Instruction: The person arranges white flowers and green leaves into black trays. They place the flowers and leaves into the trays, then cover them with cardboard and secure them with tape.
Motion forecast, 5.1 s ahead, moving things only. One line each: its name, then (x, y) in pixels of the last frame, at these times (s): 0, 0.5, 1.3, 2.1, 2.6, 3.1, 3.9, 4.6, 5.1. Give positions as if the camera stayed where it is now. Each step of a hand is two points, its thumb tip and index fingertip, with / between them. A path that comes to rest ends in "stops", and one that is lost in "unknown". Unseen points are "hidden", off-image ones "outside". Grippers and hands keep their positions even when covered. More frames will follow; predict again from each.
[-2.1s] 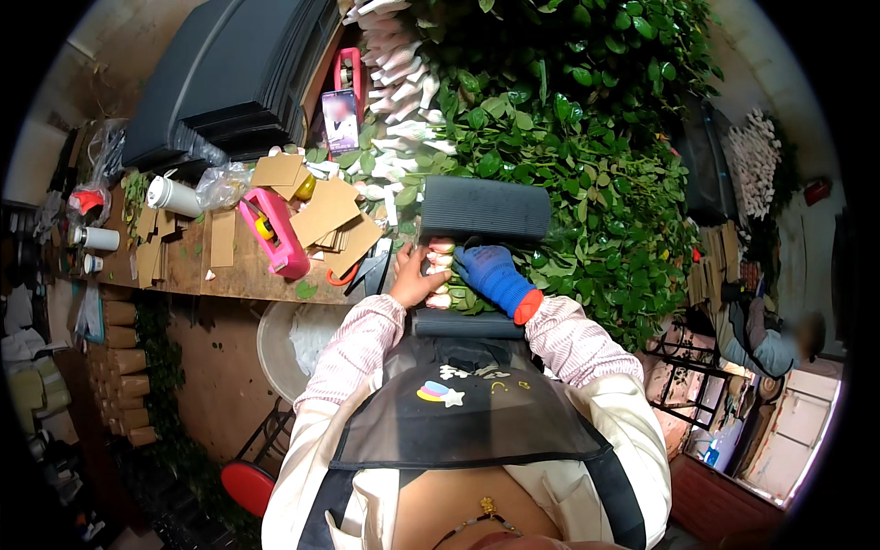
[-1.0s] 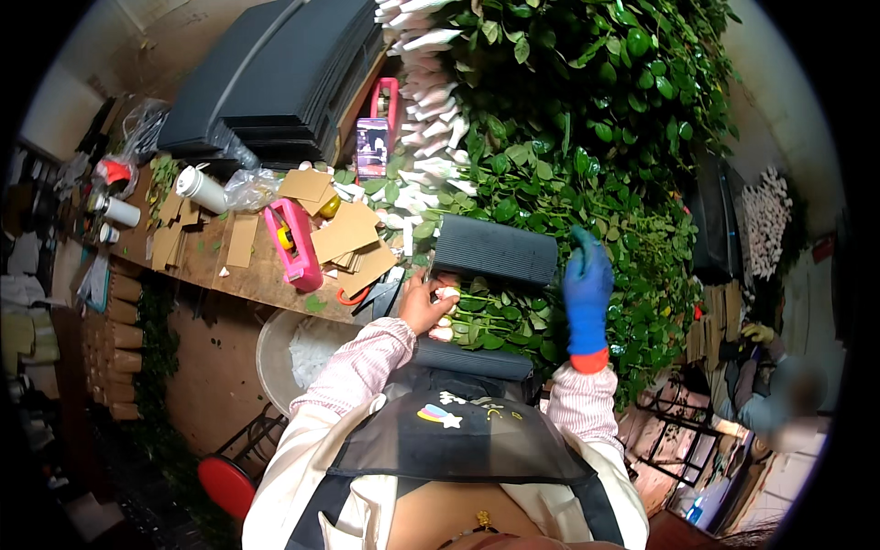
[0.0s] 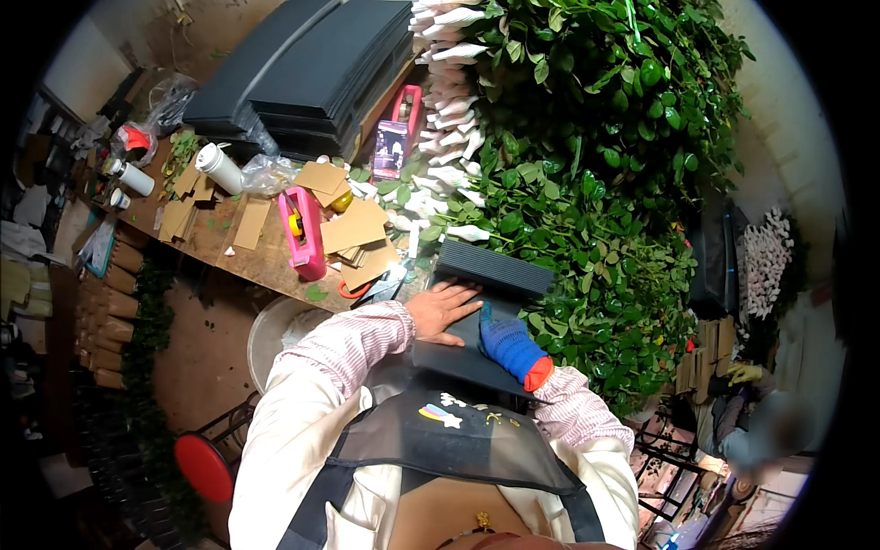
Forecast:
black corrugated wrapping sheet: (477, 313) (481, 305) (498, 285) (483, 312) (484, 305) (508, 293) stops
brown cardboard piece: (352, 225) (352, 225) (349, 217) (453, 313) (450, 311) (448, 312) (452, 317) (451, 308) (446, 311)
white rose with leafy stem: hidden hidden hidden hidden hidden (553, 225) (541, 339) (517, 361) (517, 361)
white rose with leafy stem: hidden hidden hidden hidden hidden hidden hidden (559, 220) (582, 191)
left hand: (461, 341)/(481, 302) (452, 339)/(486, 304) (470, 338)/(483, 312) (406, 313)/(420, 284) (434, 323)/(445, 316) (433, 327)/(442, 319) (432, 348)/(445, 296) (428, 345)/(439, 332) (425, 347)/(435, 333)
right hand: (479, 342)/(490, 307) (449, 367)/(448, 344) (370, 239)/(365, 224) (462, 326)/(471, 335) (456, 348)/(467, 341) (556, 232)/(555, 217) (575, 348)/(575, 337) (574, 216)/(577, 204) (600, 208)/(595, 191)

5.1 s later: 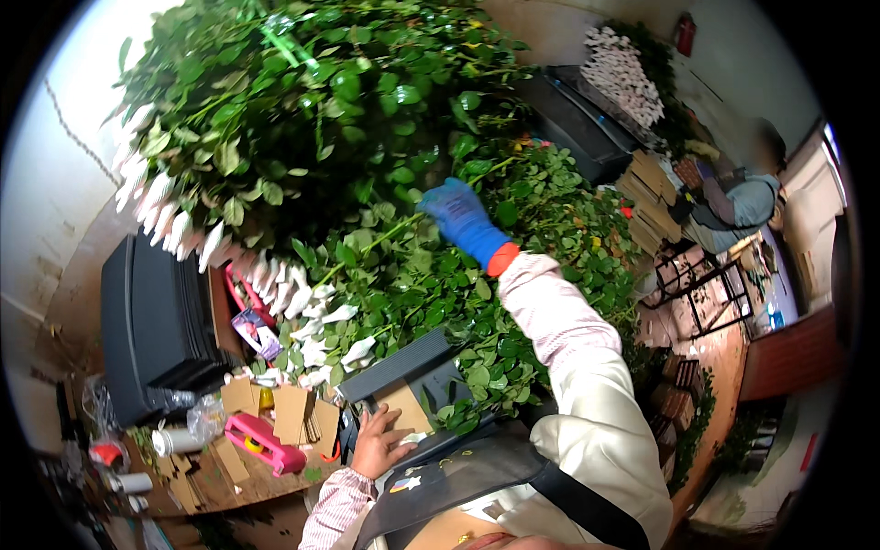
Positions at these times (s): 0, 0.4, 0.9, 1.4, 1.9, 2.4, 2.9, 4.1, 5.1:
white rose with leafy stem: (410, 223) (417, 281) hidden hidden hidden hidden hidden hidden hidden
white rose with leafy stem: hidden hidden (388, 270) (450, 330) (491, 386) (481, 390) stops
bunch of leafy white roses: hidden hidden hidden hidden hidden (301, 112) (283, 85) (397, 244) (420, 204)
left hand: (414, 448)/(411, 432) (412, 447)/(410, 430) (411, 446)/(408, 430) (409, 447)/(405, 423) (408, 445)/(401, 415) (414, 439)/(408, 414) (420, 440)/(414, 412) stops
right hand: (437, 218)/(421, 209) (430, 288)/(408, 274) (385, 273)/(365, 262) (452, 339)/(422, 324) (484, 380)/(476, 378) (469, 349)/(455, 330) (284, 81)/(266, 62) (379, 289)/(355, 292) (470, 178)/(438, 171)

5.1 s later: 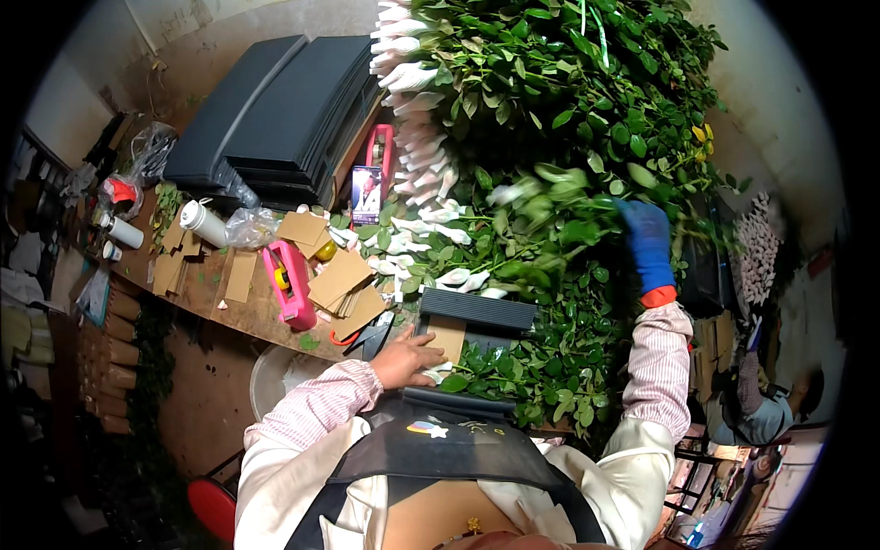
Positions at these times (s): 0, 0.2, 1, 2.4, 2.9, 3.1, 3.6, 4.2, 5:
bunch of leafy white roses: (584, 209) (596, 205) (643, 276) (520, 372) hidden hidden hidden hidden hidden
white rose with yellowing leaves: hidden hidden (607, 225) (607, 225) (602, 217) (583, 181) (546, 251) hidden hidden
bunch of leafy white roses: hidden hidden hidden hidden hidden hidden (555, 115) (570, 137) (535, 193)
left hand: (432, 385)/(444, 359) (432, 380)/(442, 358) (431, 366)/(429, 357) (429, 366)/(437, 342) (429, 366)/(437, 342) (430, 367)/(436, 344) (429, 367)/(435, 343) (435, 368)/(443, 342) (436, 367)/(444, 342)
right hand: (631, 223)/(617, 198) (629, 244)/(623, 215) (653, 313)/(656, 293) (575, 308)/(573, 291) (559, 227)/(558, 229) (584, 185)/(582, 182) (522, 202)/(520, 187) (574, 166)/(576, 164) (584, 217)/(581, 212)

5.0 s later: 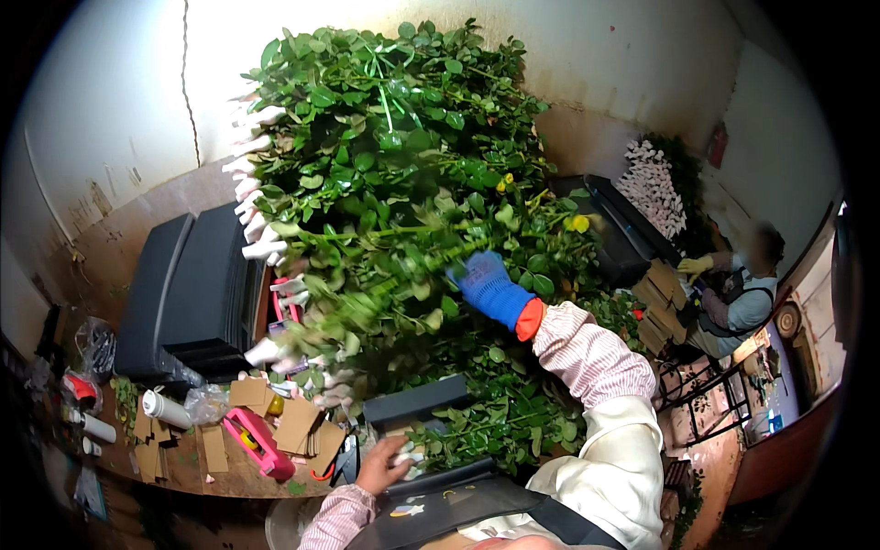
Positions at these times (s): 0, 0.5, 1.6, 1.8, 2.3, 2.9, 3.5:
bunch of leafy white roses: (419, 282) (419, 253) hidden hidden hidden hidden hidden
white rose with leafy stem: hidden hidden (459, 306) (447, 287) (447, 342) (496, 403) (473, 402)
left hand: (413, 462)/(409, 439) (405, 449)/(404, 440) (403, 445)/(398, 430) (401, 440)/(397, 432) (395, 438)/(392, 428) (397, 443)/(396, 428) (405, 437)/(390, 425)
right hand: (471, 278)/(467, 275) (488, 253)/(462, 234) (468, 311)/(466, 303) (462, 291)/(463, 283) (489, 331)/(464, 318) (532, 391)/(517, 379) (431, 422)/(434, 413)

